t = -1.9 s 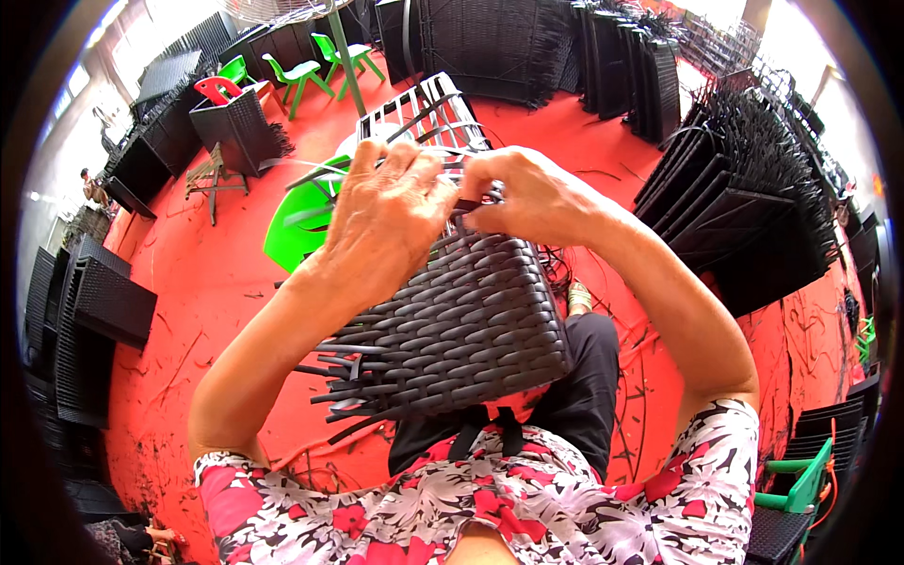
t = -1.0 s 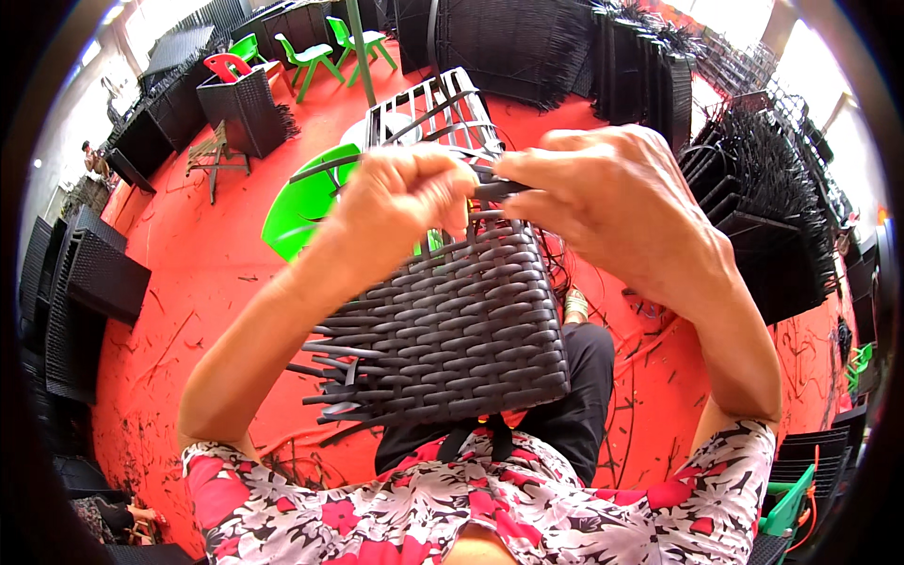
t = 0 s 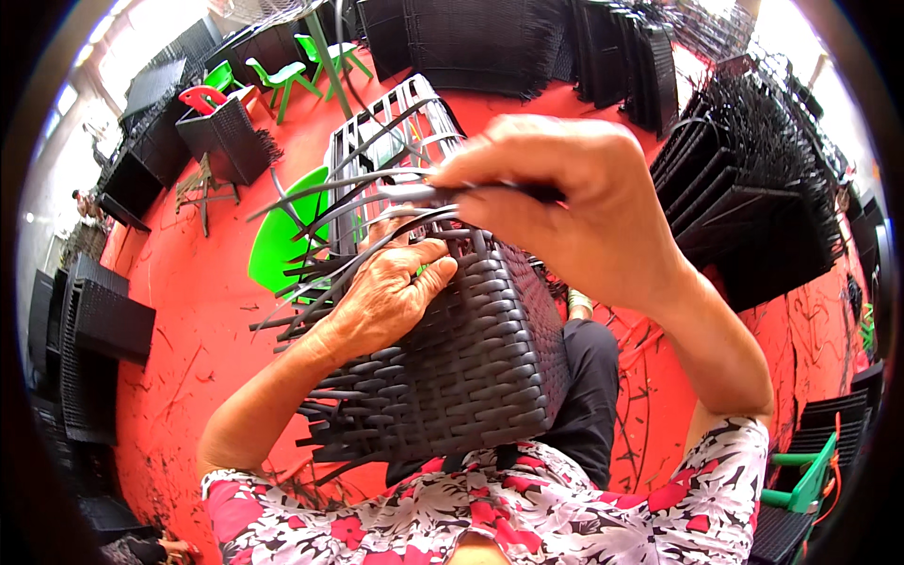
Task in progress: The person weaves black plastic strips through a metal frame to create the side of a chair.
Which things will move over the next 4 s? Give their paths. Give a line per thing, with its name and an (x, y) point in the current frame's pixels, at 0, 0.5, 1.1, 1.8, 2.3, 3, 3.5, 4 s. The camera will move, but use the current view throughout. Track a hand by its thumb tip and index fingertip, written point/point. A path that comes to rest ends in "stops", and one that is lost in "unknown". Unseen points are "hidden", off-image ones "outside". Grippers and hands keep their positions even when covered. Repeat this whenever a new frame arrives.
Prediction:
metal chair frame with black weave: (452, 290) (445, 304) (446, 296) (399, 301) (424, 303) (398, 309) (418, 305) (400, 306)
black plastic strip: (424, 192) (141, 192) (473, 228) (395, 259) (430, 256) (368, 259) (520, 196) (343, 248)
left hand: (452, 266)/(450, 253) (450, 242)/(449, 225) (456, 246)/(460, 234) (372, 255)/(378, 259) (409, 277)/(417, 268) (357, 248)/(371, 255) (392, 286)/(396, 283) (337, 262)/(347, 253)
right hand: (466, 207)/(445, 178) (185, 198)/(183, 200) (509, 234)/(506, 226) (449, 255)/(430, 237) (455, 250)/(456, 247) (380, 254)/(380, 261) (412, 274)/(409, 267) (350, 264)/(349, 258)

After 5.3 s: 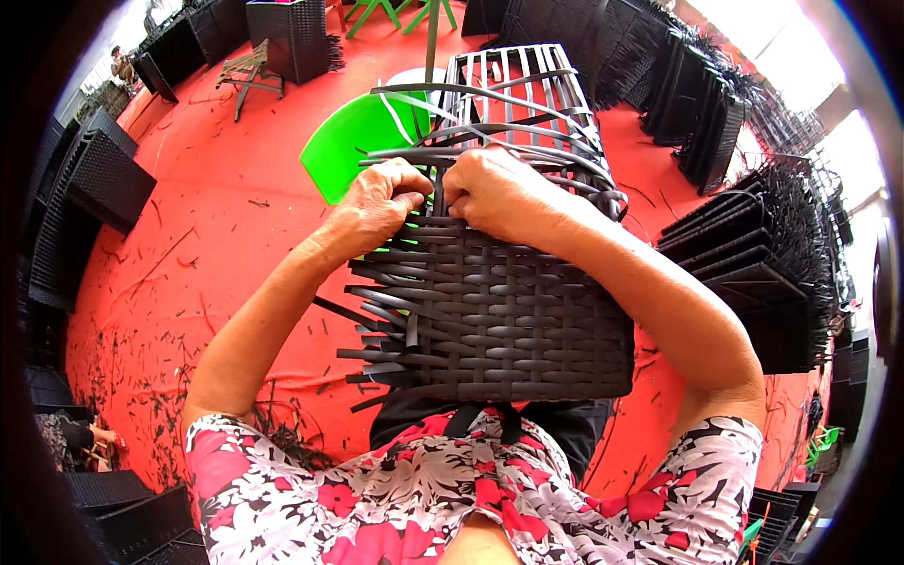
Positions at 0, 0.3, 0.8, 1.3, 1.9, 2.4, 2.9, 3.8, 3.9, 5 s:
metal chair frame with black weave: (501, 254) (502, 249) (513, 236) (515, 236) (516, 238) (522, 238) (552, 238) (538, 245) (537, 244) (520, 248)
black plastic strip: (438, 191) (456, 178) (311, 232) hidden hidden hidden hidden hidden hidden hidden
black plastic strip: hidden hidden hidden hidden (522, 175) (562, 175) (558, 131) (593, 218) (591, 217) (568, 192)
left hand: (421, 204)/(428, 196) (436, 208)/(444, 183) (252, 222)/(249, 237) (481, 317)/(480, 214) (434, 278)/(451, 235) (495, 197)/(509, 183) (440, 130)/(429, 155) (548, 204)/(550, 208) (545, 207)/(546, 209) (547, 202)/(546, 200)
right hand: (467, 206)/(457, 203) (486, 187)/(479, 189) (508, 355)/(494, 300) (556, 260)/(571, 210) (574, 251)/(578, 230) (619, 193)/(615, 172) (643, 153)/(631, 151) (656, 223)/(636, 198) (650, 225)/(635, 199) (606, 202)/(596, 180)

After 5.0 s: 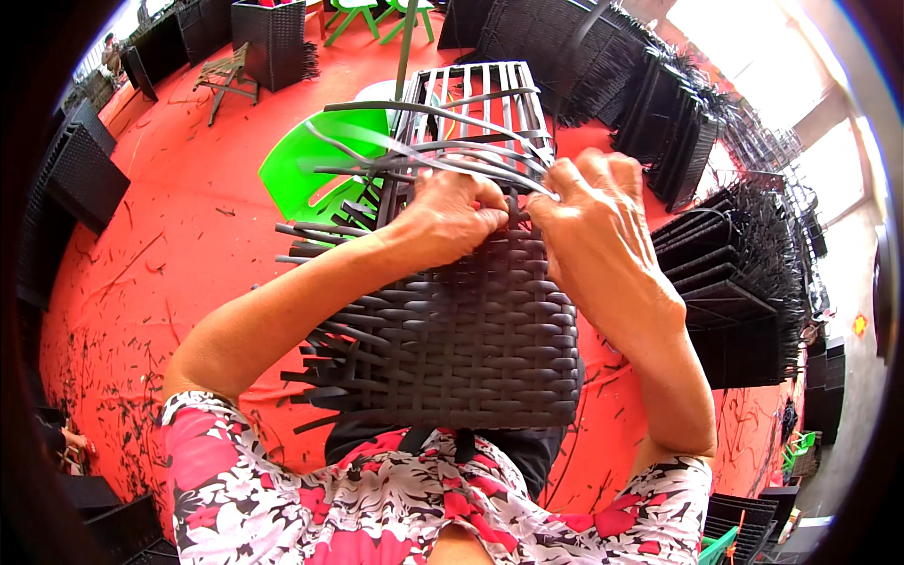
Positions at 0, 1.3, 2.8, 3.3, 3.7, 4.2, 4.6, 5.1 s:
metal chair frame with black weave: (466, 268) (455, 269) (418, 270) (518, 252) (500, 257) (481, 255) (502, 253) (487, 278)
black plastic strip: (518, 212) (465, 219) (322, 198) (355, 231) hidden hidden hidden hidden
black plastic strip: hidden hidden hidden hidden (531, 195) (530, 191) (538, 196) (453, 216)
left hand: (498, 222)/(498, 220) (456, 230)/(457, 226) (285, 184)/(285, 192) (299, 231)/(291, 240) (236, 164)/(236, 172) (495, 207)/(515, 195) (492, 208)/(510, 199) (492, 187)/(498, 179)
right hand: (554, 223)/(544, 200) (488, 234)/(486, 226) (392, 219)/(391, 212) (413, 275)/(425, 231) (577, 245)/(577, 238) (551, 214)/(551, 196) (551, 223)/(553, 213) (495, 229)/(498, 223)

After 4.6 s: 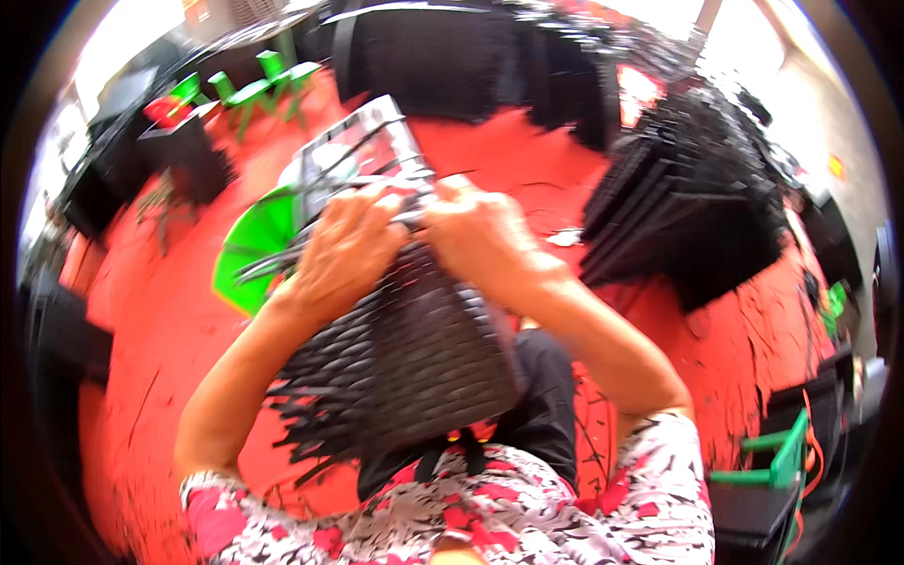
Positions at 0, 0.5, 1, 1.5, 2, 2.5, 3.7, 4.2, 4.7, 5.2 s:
metal chair frame with black weave: (403, 282) (402, 308) (414, 296) (374, 299) (347, 314) (359, 309) (382, 312) (382, 310) (353, 303) (376, 307)
black plastic strip: (410, 219) (346, 273) (376, 213) (358, 269) (353, 236) (385, 224) (429, 231) (376, 214) (344, 241) (471, 144)
left hand: (377, 249)/(386, 235) (369, 232)/(371, 223) (366, 208)/(361, 209) (347, 263)/(355, 279) (360, 272)/(352, 267) (357, 259)/(363, 253) (381, 250)/(385, 242) (405, 241)/(403, 241) (324, 242)/(337, 236) (368, 265)/(378, 255)
right hand: (434, 235)/(434, 225) (389, 265)/(390, 258) (394, 242)/(392, 216) (434, 194)/(402, 170) (350, 265)/(326, 217) (430, 211)/(421, 192) (457, 228)/(458, 220) (436, 219)/(437, 218) (378, 252)/(362, 238) (391, 241)/(400, 244)

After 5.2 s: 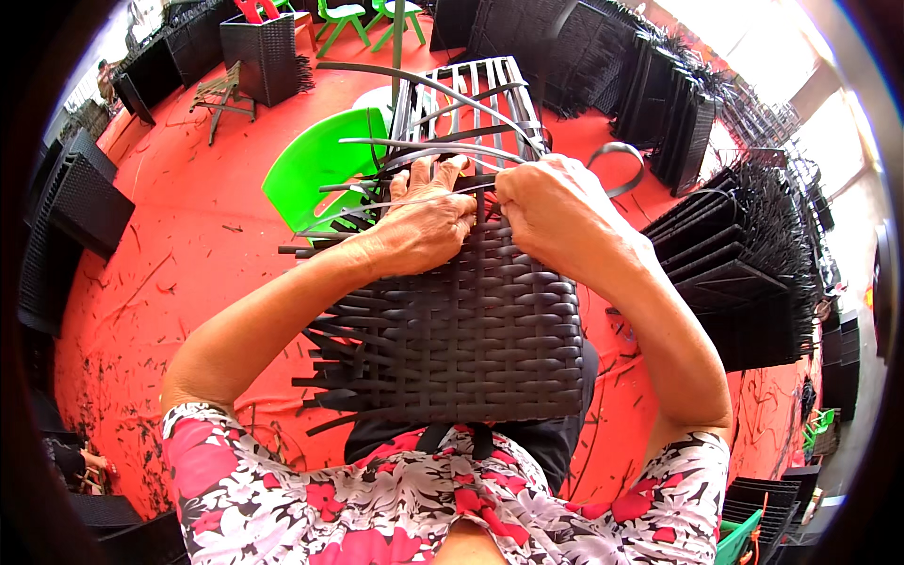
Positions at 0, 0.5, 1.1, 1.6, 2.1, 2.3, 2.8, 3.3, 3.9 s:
metal chair frame with black weave: (466, 261) (467, 258) (460, 246) (460, 250) (461, 255) (454, 250) (478, 245) (485, 251) (504, 248)
black plastic strip: (621, 150) (591, 136) (600, 138) (601, 141) (392, 186) (316, 220) hidden hidden hidden
black plastic strip: hidden hidden hidden hidden (464, 130) (460, 161) (486, 174) (512, 136) outside
left hand: (468, 216)/(478, 210) (472, 222)/(466, 220) (450, 172)/(447, 177) (434, 218)/(433, 215) (346, 172)/(339, 185) (225, 231)/(222, 249) (424, 230)/(424, 222) (461, 103)/(469, 99) (488, 234)/(490, 228)
right hand: (516, 204)/(522, 210) (497, 205)/(501, 209) (464, 183)/(457, 177) (464, 206)/(463, 208) (439, 194)/(429, 181) (523, 173)/(520, 158) (561, 195)/(558, 177) (546, 166)/(534, 138) (645, 61)/(612, 76)

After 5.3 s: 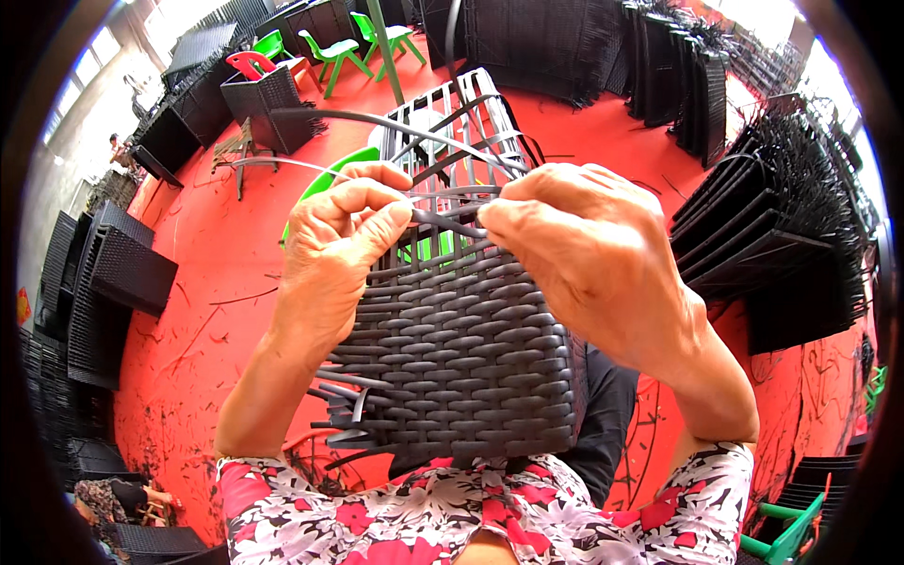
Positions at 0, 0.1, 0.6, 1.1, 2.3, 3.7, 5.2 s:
metal chair frame with black weave: (452, 282) (444, 285) (424, 308) (442, 301) (449, 294) (465, 289) (474, 291)
black plastic strip: (449, 223) (444, 228) (359, 207) (465, 249) (416, 130) (409, 205) (570, 157)
left hand: (408, 209)/(412, 214) (399, 217)/(402, 223) (292, 216)/(299, 195) (430, 281)/(433, 275) (424, 255)/(431, 236) (379, 196)/(385, 187) (565, 181)/(552, 182)
right hand: (512, 235)/(506, 209) (505, 217)/(498, 193) (413, 219)/(402, 213) (501, 245)/(504, 235) (445, 176)/(435, 159) (502, 247)/(497, 241) (591, 168)/(587, 141)

